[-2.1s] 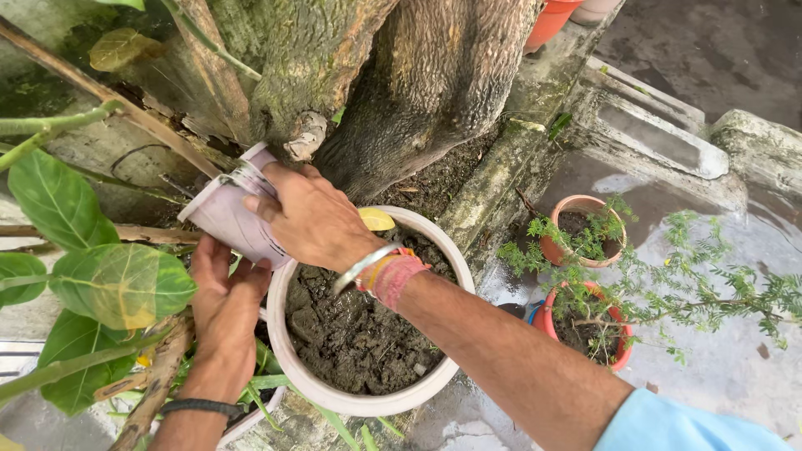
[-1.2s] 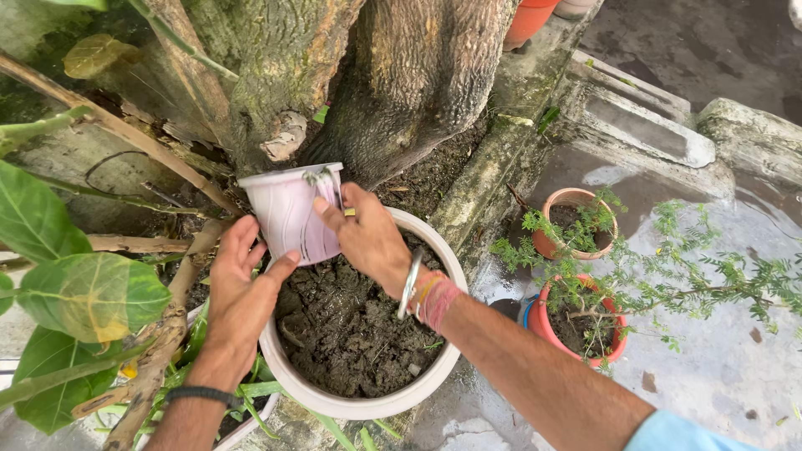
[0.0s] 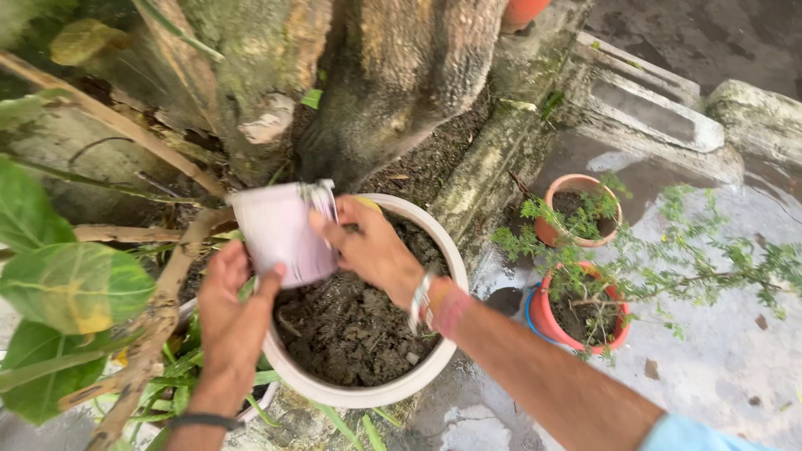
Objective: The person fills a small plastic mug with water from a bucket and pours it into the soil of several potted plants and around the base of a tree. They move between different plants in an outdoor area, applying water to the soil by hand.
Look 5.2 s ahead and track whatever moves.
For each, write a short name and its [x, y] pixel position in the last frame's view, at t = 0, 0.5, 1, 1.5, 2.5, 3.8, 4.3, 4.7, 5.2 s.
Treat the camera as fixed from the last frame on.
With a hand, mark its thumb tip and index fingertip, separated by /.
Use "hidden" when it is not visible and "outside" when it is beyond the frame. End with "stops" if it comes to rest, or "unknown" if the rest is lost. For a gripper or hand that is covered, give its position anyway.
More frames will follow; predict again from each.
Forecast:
pale pink plastic mug: [286, 233] [269, 185] [260, 185] [258, 187] [315, 268] hidden hidden hidden hidden
left hand: [283, 275]/[248, 244] [276, 234]/[229, 196] [273, 232]/[209, 182] [270, 243]/[204, 193] [332, 361]/[211, 283] unknown
right hand: [316, 219]/[324, 221] [320, 157]/[313, 180] [325, 176]/[306, 198] [323, 179]/[311, 198] [376, 285]/[377, 261] unknown

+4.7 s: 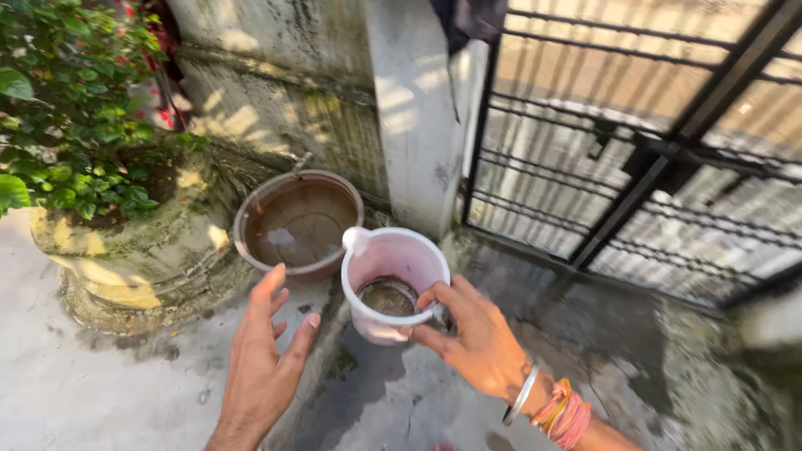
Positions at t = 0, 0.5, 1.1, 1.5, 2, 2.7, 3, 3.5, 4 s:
pale pink plastic mug: [393, 283] [291, 166] [270, 168] [318, 206] [332, 215] [301, 189] [287, 154] [335, 138] [417, 131]
left hand: [312, 315]/[277, 263] [253, 191]/[226, 157] [243, 167]/[234, 145] [274, 195]/[270, 179] [291, 205]/[292, 191] [285, 206]/[285, 182] [280, 176]/[278, 148] [328, 163]/[324, 154] [407, 152]/[405, 137]
right hand: [406, 334]/[424, 304] [301, 200]/[316, 178] [277, 186]/[282, 177] [315, 212]/[312, 207] [319, 223]/[322, 222] [302, 203]/[308, 198] [288, 171]/[295, 167] [331, 159]/[346, 152] [420, 150]/[443, 152]

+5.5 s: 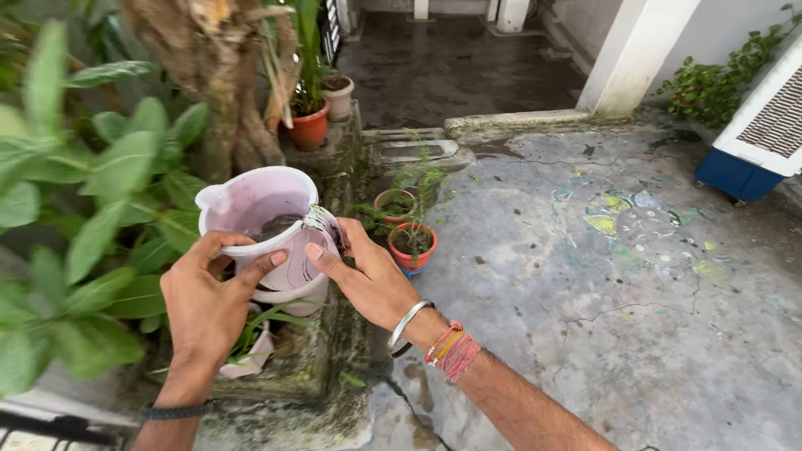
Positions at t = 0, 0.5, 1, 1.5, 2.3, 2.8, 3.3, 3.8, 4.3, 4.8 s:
pale pink plastic mug: [263, 225] [367, 147] [411, 142] [431, 174] [448, 215] [458, 209] [443, 224] [437, 233] [430, 234] [430, 232]
left hand: [281, 258]/[250, 247] [374, 170]/[354, 164] [416, 163]/[410, 158] [429, 194]/[403, 173] [417, 236]/[415, 234] [428, 209]/[423, 207] [407, 244]/[406, 242] [405, 254]/[402, 251] [411, 250]/[409, 251] [406, 257]/[409, 259]
right hand: [313, 250]/[322, 224] [404, 152]/[408, 142] [427, 169]/[424, 147] [446, 189]/[448, 183] [468, 223]/[467, 215] [475, 219]/[475, 212] [455, 235]/[457, 228] [450, 243]/[451, 237] [442, 242]/[440, 236] [441, 242]/[439, 237]

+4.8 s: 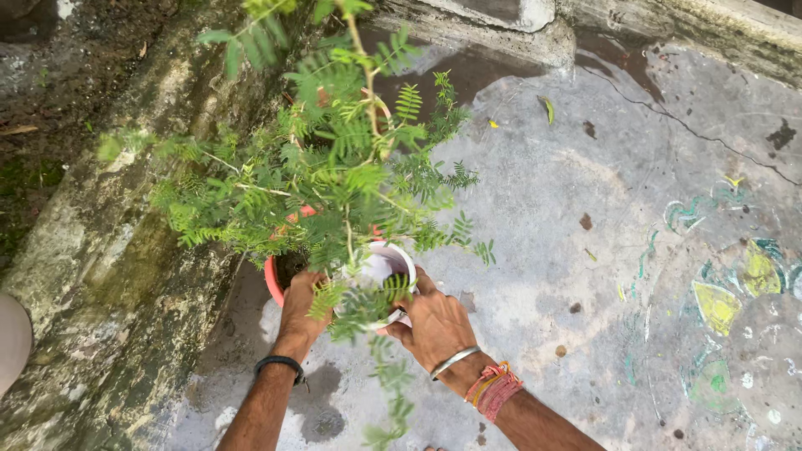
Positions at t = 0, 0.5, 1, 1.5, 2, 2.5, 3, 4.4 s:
pale pink plastic mug: [378, 284] [378, 289] [379, 291] [385, 285] [385, 290] [368, 308] [387, 292] [393, 296]
left hand: [323, 277]/[331, 276] [324, 281]/[329, 282] [316, 291]/[317, 264] [311, 273]/[315, 263] [324, 295]/[325, 290] [310, 308]/[320, 286] [317, 293]/[326, 279] [325, 290]/[331, 289]
right hand: [389, 334]/[394, 313] [390, 335]/[397, 311] [391, 335]/[400, 313] [394, 332]/[402, 312] [397, 336]/[404, 314] [392, 350]/[392, 332] [402, 336]/[410, 315] [409, 342]/[417, 321]

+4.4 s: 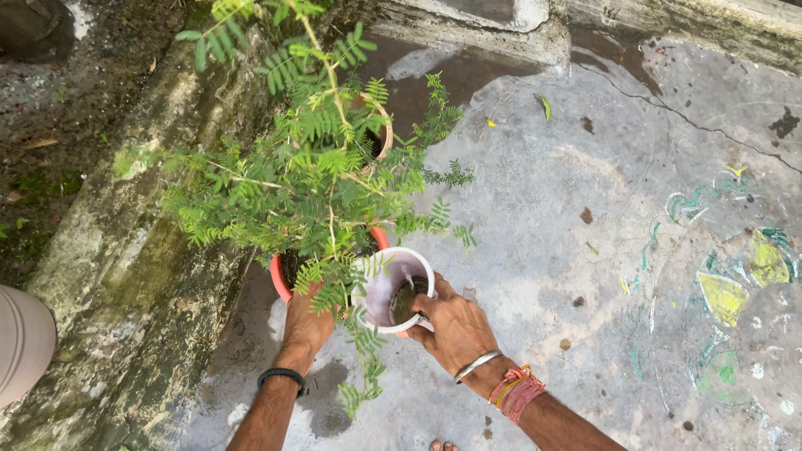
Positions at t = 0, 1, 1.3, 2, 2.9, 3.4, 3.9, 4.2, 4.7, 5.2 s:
pale pink plastic mug: [392, 289] [353, 310] [360, 308] [274, 320] outside outside outside outside [366, 53] [363, 114]
left hand: [328, 286]/[334, 285] [307, 306]/[308, 294] [308, 306]/[311, 292] [193, 309]/[203, 288] [141, 25]/outside outside outside [385, 42]/[367, 34] [395, 84]/[359, 74] [390, 127]/[367, 132]
right hand: [409, 334]/[417, 313] [369, 352]/[377, 324] [375, 351]/[377, 317] [314, 380]/[324, 346] [440, 36]/outside outside outside outside [399, 73]/[399, 57] [353, 76]/[346, 96]

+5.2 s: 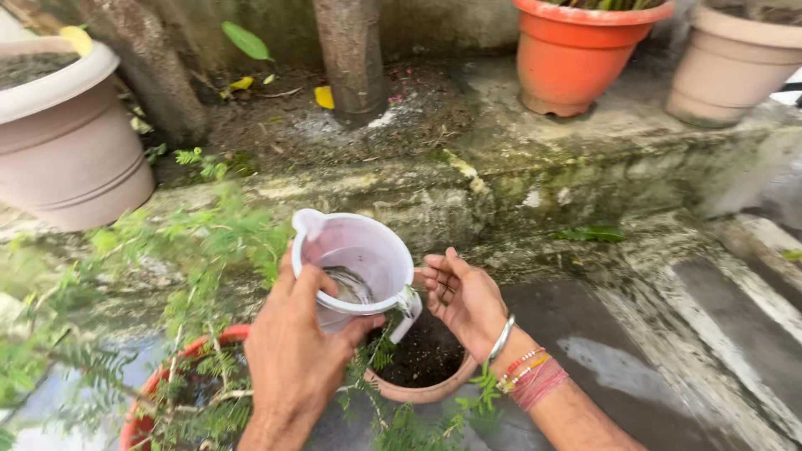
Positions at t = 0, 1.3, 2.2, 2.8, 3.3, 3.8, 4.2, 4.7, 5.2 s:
pale pink plastic mug: [352, 269] [372, 267] [343, 243] [377, 247] [372, 236] [389, 241] [351, 233] [346, 235] [367, 253]
left hand: [378, 322]/[327, 289] [388, 315]/[372, 273] [371, 289]/[322, 262] [388, 300]/[366, 250] [384, 289]/[354, 254] [391, 289]/[382, 244] [372, 278]/[331, 254] [367, 279]/[328, 255] [370, 305]/[354, 255]
right hand: [452, 250]/[427, 261] [425, 261]/[409, 258] [414, 223]/[405, 231] [422, 251]/[407, 248] [429, 232]/[414, 236] [429, 244]/[422, 246] [425, 246]/[416, 238] [408, 251]/[435, 260] [418, 252]/[412, 260]

